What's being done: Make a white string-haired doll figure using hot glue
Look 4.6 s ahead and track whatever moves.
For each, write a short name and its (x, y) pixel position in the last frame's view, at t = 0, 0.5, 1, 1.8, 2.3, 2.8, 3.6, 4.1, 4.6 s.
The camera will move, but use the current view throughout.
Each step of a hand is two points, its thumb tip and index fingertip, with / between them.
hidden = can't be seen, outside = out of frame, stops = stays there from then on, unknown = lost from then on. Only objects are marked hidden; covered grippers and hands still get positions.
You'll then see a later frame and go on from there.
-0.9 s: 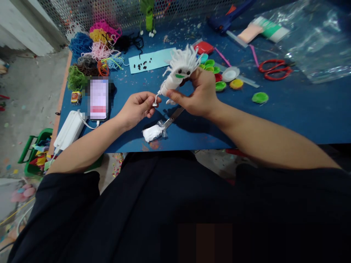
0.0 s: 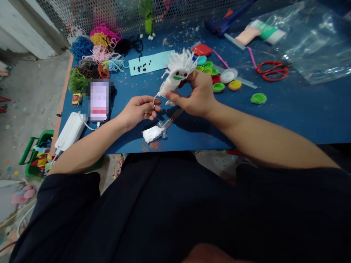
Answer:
white string-haired doll: (173, 78) (174, 77) (173, 77) (173, 77) (173, 77) (173, 77) (178, 71) (167, 20) (161, 17)
left hand: (157, 104)/(160, 104) (158, 101)/(158, 102) (151, 91)/(154, 102) (155, 97)/(155, 100) (156, 99)/(157, 101) (154, 92)/(158, 103) (159, 104)/(156, 99) (155, 101)/(155, 98) (155, 103)/(155, 102)
right hand: (163, 96)/(172, 88) (164, 96)/(170, 86) (164, 95)/(170, 86) (163, 95)/(170, 86) (163, 96)/(171, 87) (163, 96)/(170, 87) (166, 90)/(170, 79) (162, 42)/(167, 36) (154, 27)/(162, 20)

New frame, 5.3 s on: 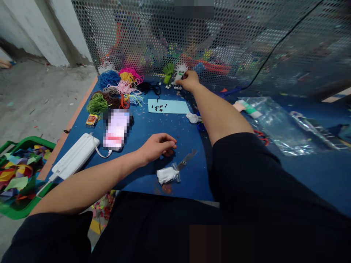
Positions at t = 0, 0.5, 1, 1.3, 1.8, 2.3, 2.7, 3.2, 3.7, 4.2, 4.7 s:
white clay packet: (168, 175) (168, 175) (178, 159) (181, 153) (186, 155) (177, 145) (175, 148) (181, 153) (176, 149) (183, 150) (190, 145)
left hand: (174, 144)/(175, 143) (178, 146)/(177, 145) (175, 165)/(175, 156) (180, 159)/(182, 151) (187, 159)/(188, 151) (175, 146)/(176, 143) (173, 149)/(175, 146) (181, 154)/(180, 152) (176, 151)/(177, 149) (185, 157)/(188, 139) (190, 145)/(180, 144)
right hand: (176, 84)/(180, 81) (179, 78)/(190, 79) (208, 114)/(208, 107) (187, 166)/(192, 160) (192, 164)/(193, 161) (184, 154)/(181, 146) (177, 158)/(174, 153) (181, 162)/(180, 155) (181, 158)/(176, 151) (189, 154)/(190, 152) (196, 146)/(196, 144)

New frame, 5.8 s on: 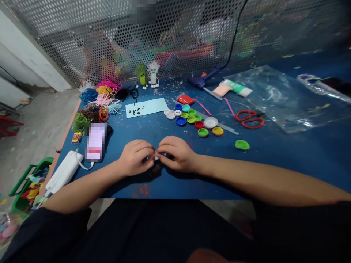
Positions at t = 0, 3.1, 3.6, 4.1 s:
right hand: (157, 155)/(159, 156) (207, 102)/(211, 103) (205, 104)/(210, 105) (210, 101)/(205, 99)

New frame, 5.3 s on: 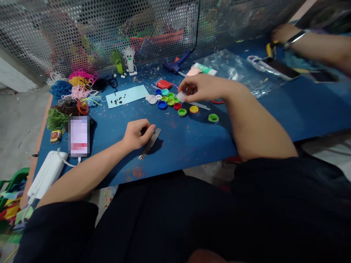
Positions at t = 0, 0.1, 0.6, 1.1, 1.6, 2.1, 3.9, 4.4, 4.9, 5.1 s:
large white bottle cap: (182, 96) (175, 97) (152, 123) (154, 134) (155, 128) (156, 119) hidden hidden (184, 104) (184, 104)
left hand: (154, 126)/(147, 134) (153, 122)/(148, 127) (158, 129)/(150, 126) (162, 138)/(149, 139) (160, 137)/(155, 127) (150, 126)/(151, 118) unknown
right hand: (180, 103)/(180, 95) (173, 104)/(172, 96) (153, 125)/(151, 120) (151, 129)/(157, 131) (154, 132)/(150, 121) (155, 122)/(154, 113) (175, 100)/(183, 99) (175, 100)/(183, 97) (183, 87)/(187, 86) (192, 76)/(186, 77)

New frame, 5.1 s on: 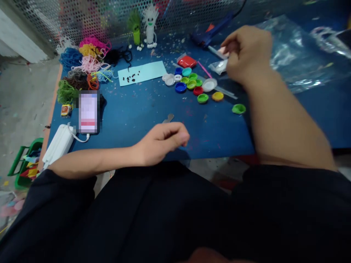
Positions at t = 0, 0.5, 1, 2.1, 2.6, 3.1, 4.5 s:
green bottle cap: (203, 98) (203, 98) (185, 98) (155, 114) hidden hidden hidden
left hand: (196, 131)/(179, 147) (157, 117)/(160, 121) (157, 117)/(156, 106) (156, 118)/(158, 114) (224, 142)/(206, 113) (246, 123)/(217, 93) (214, 124)/(220, 115)
right hand: (227, 49)/(217, 50) (219, 80)/(219, 72) (185, 101)/(189, 102) (156, 121)/(159, 121) unknown

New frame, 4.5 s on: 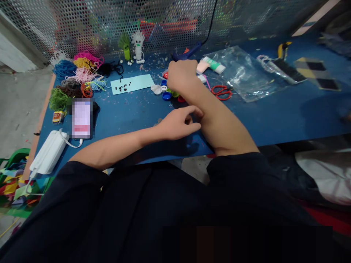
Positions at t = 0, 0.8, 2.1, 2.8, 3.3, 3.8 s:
large white bottle cap: (189, 93) (189, 93) (192, 60) (139, 115) stops
translucent white bottle cap: (156, 89) (156, 89) (150, 79) (133, 107) (137, 112) (127, 103)
left hand: (196, 125)/(201, 118) (208, 132)/(212, 128) (155, 85)/(151, 81) (137, 112)/(138, 102) (141, 119)/(141, 109) (130, 107)/(130, 97)
right hand: (169, 80)/(173, 72) (171, 91)/(180, 81) (190, 63)/(186, 57) (140, 122)/(139, 105) (141, 122)/(148, 113) (143, 118)/(151, 114)

